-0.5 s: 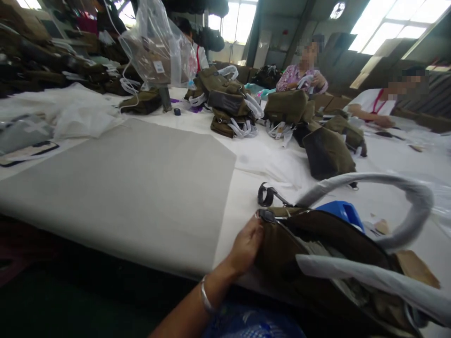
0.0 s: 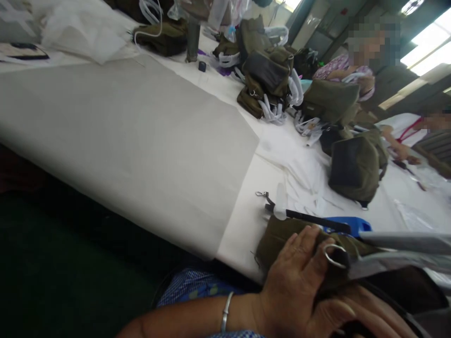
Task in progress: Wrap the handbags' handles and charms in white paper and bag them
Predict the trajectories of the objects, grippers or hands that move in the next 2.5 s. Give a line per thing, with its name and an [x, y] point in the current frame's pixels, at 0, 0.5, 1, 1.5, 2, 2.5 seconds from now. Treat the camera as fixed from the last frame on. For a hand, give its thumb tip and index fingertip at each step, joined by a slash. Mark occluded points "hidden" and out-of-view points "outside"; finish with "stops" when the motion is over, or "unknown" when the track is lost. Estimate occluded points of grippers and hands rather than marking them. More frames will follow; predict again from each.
large grey-white paper sheet: [137, 150] [137, 150] [160, 139] [163, 146] [172, 150] [190, 182]
left hand: [349, 307]/[327, 235] [224, 206]/[221, 189] [207, 196]/[204, 194] [208, 195]/[203, 194] [205, 179]/[198, 181] [205, 213]/[206, 211]

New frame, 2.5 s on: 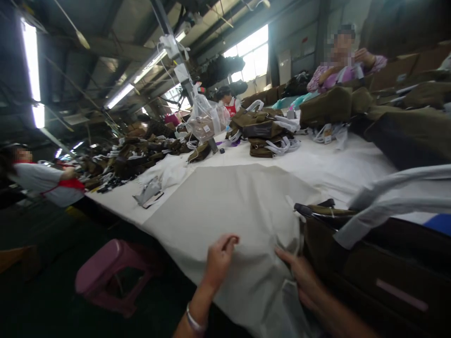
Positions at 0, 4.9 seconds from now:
large grey-white paper sheet: [233, 230] [373, 237]
left hand: [244, 248]/[249, 248] [448, 52]/[419, 80]
right hand: [268, 246]/[265, 244] [402, 293]/[416, 304]

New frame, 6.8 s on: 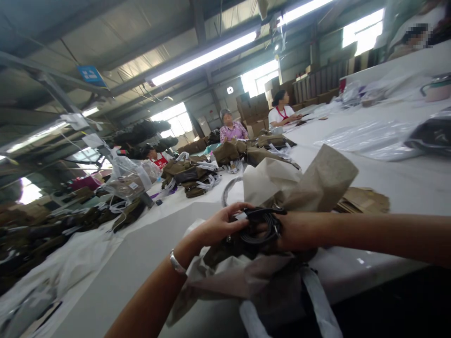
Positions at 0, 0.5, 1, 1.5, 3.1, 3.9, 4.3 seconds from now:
olive handbag with white-wrapped handles: [271, 286] [271, 286] [271, 286] [271, 286] [274, 277] [290, 279] [288, 271]
large grey-white paper sheet: [271, 221] [267, 230] [255, 241] [267, 238] [261, 245] [265, 237] [287, 218]
left hand: [250, 223]/[255, 210] [243, 227]/[252, 219] [230, 228]/[232, 219] [244, 242]/[248, 216] [194, 220]/[186, 214] [229, 238]/[224, 225] [236, 241]/[225, 220]
right hand: [266, 245]/[257, 245] [299, 201]/[283, 203] [254, 205]/[236, 203] [277, 200]/[276, 202] [247, 255]/[223, 221] [266, 257]/[241, 257] [256, 262]/[252, 260]

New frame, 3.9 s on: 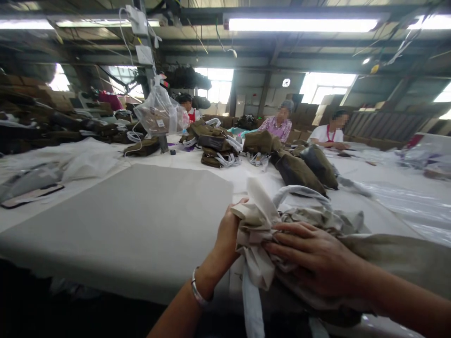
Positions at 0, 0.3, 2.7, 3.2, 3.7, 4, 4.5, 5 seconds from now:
olive handbag with white-wrapped handles: [300, 291] [303, 283] [231, 231] [233, 230] [264, 233] [266, 236] [306, 243] [292, 255]
large grey-white paper sheet: [303, 242] [339, 238] hidden hidden hidden [338, 233] [340, 219] [302, 216]
left hand: [253, 221]/[251, 206] [263, 228]/[258, 202] [243, 211]/[234, 197] [245, 216]/[235, 200] [235, 204]/[226, 196] [238, 196]/[227, 186] [345, 293]/[355, 199] [293, 210]/[306, 193]
right hand: [292, 260]/[267, 246] [272, 257]/[263, 252] unknown

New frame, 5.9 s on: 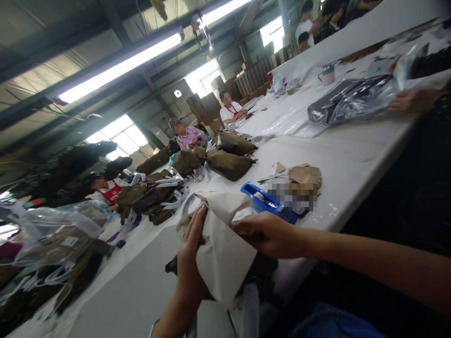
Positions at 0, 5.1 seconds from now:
olive handbag with white-wrapped handles: [236, 277] [226, 245]
right hand: [243, 252]/[228, 247] [234, 240]/[234, 240]

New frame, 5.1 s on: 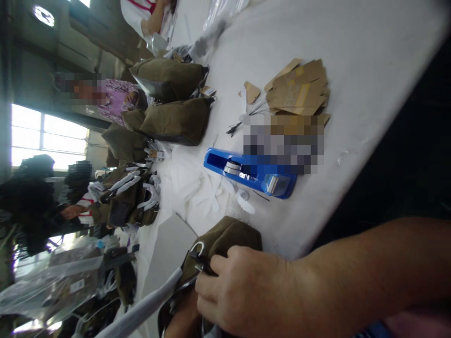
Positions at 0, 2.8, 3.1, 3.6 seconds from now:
olive handbag with white-wrapped handles: [211, 268] outside outside outside
right hand: [209, 308]/[211, 302] [180, 318]/[197, 267] outside/[201, 276] [197, 299]/[208, 264]

